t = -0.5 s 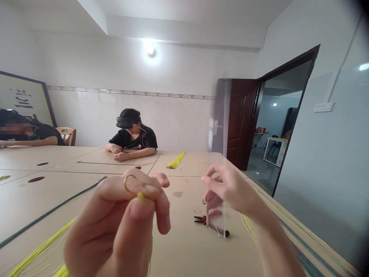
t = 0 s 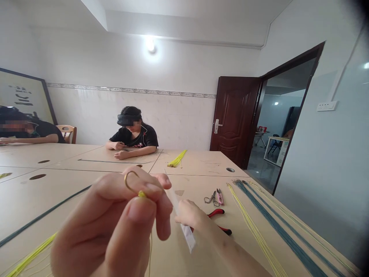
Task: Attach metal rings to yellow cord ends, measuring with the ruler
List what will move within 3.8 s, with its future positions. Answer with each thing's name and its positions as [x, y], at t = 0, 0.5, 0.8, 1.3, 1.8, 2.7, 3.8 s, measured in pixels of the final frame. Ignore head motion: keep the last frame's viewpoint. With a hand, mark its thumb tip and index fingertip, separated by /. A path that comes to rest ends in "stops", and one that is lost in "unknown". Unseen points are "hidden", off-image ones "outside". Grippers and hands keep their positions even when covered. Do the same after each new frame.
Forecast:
clear plastic ruler: [210, 174] [179, 216] stops
yellow cord with metal hook: [140, 192] [207, 195] [212, 198] [217, 197] [224, 202] [224, 207] [225, 210]
left hand: [149, 183]/[155, 200] [202, 200]/[206, 217] [204, 206]/[202, 222] [215, 193]/[218, 209] [210, 203]/[218, 211] [206, 207]/[222, 214] [201, 207]/[213, 219]

